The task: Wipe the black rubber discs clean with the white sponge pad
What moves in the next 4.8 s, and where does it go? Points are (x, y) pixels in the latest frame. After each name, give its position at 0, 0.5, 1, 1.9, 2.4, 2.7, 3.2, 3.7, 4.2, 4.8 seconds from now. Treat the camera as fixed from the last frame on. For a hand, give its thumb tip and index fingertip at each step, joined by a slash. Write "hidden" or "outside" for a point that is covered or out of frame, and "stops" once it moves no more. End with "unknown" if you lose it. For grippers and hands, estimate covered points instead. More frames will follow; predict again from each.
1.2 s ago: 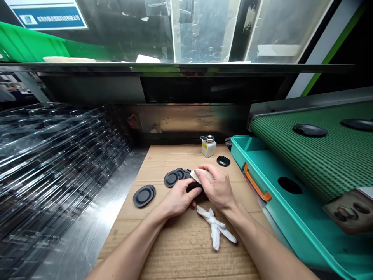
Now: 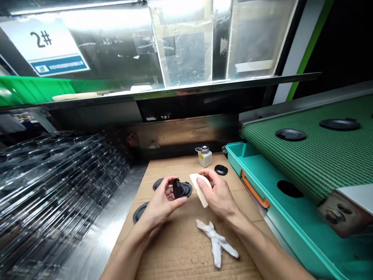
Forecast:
white half-round sponge pad: (200, 187) (199, 188) (199, 193) (210, 184) (209, 185) stops
twisted white cloth: (216, 240) (216, 240) (216, 240) (216, 240) (213, 211) (221, 216) (219, 229) (222, 238) (222, 237) (224, 233)
black rubber disc: (178, 188) (190, 198) (185, 192) (158, 184) (171, 188) (178, 190) stops
black rubber disc: (186, 189) (186, 189) (186, 189) (186, 189) (170, 194) (185, 217) stops
left hand: (186, 197)/(179, 180) (201, 208)/(197, 186) (195, 199)/(189, 182) (166, 186)/(157, 183) (185, 198)/(181, 187) (193, 228)/(192, 214) (194, 229)/(191, 218) (193, 226)/(191, 219) stops
right hand: (201, 179)/(199, 174) (197, 185)/(198, 179) (197, 186)/(197, 179) (213, 185)/(214, 187) (202, 194)/(204, 199) (205, 203)/(204, 205) (203, 212)/(203, 219) (203, 214)/(202, 221) (203, 214)/(204, 220) (205, 218)/(205, 221)

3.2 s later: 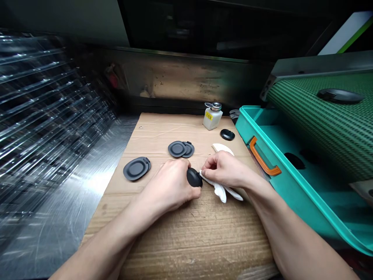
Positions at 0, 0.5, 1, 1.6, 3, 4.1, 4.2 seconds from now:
twisted white cloth: (220, 189) (222, 197) (222, 196) (223, 193) (228, 190) (218, 188) (218, 188)
black rubber disc: (194, 177) (192, 173) (189, 174) (193, 172) (189, 179) (208, 144) (210, 144)
left hand: (196, 188)/(193, 177) (195, 185)/(193, 178) (192, 186)/(192, 180) (193, 187)/(193, 180) (191, 190)/(189, 178) (199, 152)/(187, 140) (201, 151)/(188, 141)
right hand: (207, 173)/(206, 179) (206, 175)/(205, 181) (206, 175)/(207, 180) (207, 178)/(207, 181) (211, 175)/(212, 178) (220, 151)/(221, 143) (221, 150)/(221, 143)

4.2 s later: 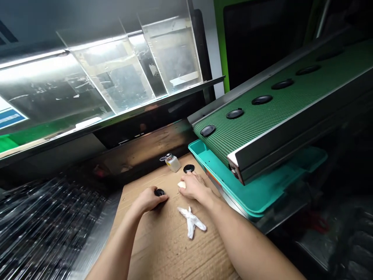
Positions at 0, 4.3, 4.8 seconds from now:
white half-round sponge pad: (182, 184) (184, 183) (173, 182)

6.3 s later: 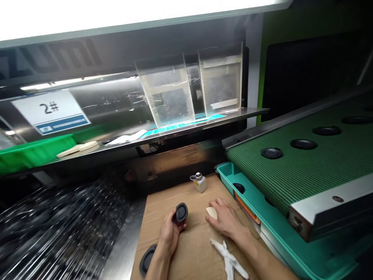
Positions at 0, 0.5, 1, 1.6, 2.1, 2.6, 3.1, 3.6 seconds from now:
white half-round sponge pad: (212, 212) (208, 208) (208, 208) (208, 208) (208, 208) (208, 208) (197, 202) (184, 204)
twisted white cloth: (228, 258) (200, 238) (194, 173) (180, 199) (181, 221) (185, 219) (201, 246) (201, 246)
black rubber disc: (181, 212) (172, 212) (169, 207) (172, 207) (181, 210) (182, 212) (176, 212) (180, 213)
left hand: (176, 211)/(178, 213) (173, 205)/(178, 210) (170, 203)/(174, 209) (172, 201)/(178, 200) (180, 203)/(190, 203) (183, 205)/(190, 204) (172, 205)/(179, 200) (178, 207)/(184, 205)
right hand: (209, 216)/(210, 207) (211, 239)/(206, 236) (199, 174)/(197, 171) (189, 193)/(189, 191) (186, 216)/(185, 216) (191, 212)/(190, 212) (195, 207)/(193, 200) (184, 215)/(180, 210)

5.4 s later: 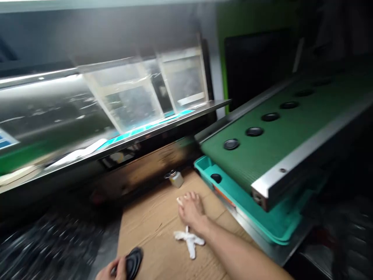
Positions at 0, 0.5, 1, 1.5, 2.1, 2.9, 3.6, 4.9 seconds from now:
white half-round sponge pad: (180, 201) (181, 202) (182, 202) (183, 203) (162, 224) (162, 231) (164, 212) (167, 228)
black rubber disc: (231, 144) (231, 144) (207, 159) (166, 222) (166, 222) (167, 221) stops
left hand: (128, 255)/(127, 260) (218, 152)/(214, 141) (208, 152)/(203, 156) (158, 218)/(165, 212) (158, 220)/(164, 213) (159, 219)/(165, 212) stops
right hand: (183, 205)/(184, 201) (184, 204)/(181, 193) (184, 206)/(179, 200) (187, 207)/(183, 201) (169, 232)/(161, 226) (166, 234)/(159, 224) (167, 228)/(161, 214) (170, 224)/(167, 218)

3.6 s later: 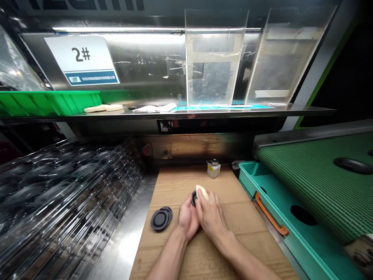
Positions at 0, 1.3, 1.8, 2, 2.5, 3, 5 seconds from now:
white half-round sponge pad: (202, 192) (201, 207) (207, 200) (203, 207) (207, 205) (202, 194) hidden
right hand: (199, 207)/(196, 192) (204, 206)/(200, 199) (207, 201)/(203, 196) (204, 203)/(200, 201) (208, 202)/(205, 200) (205, 198)/(205, 193) unknown

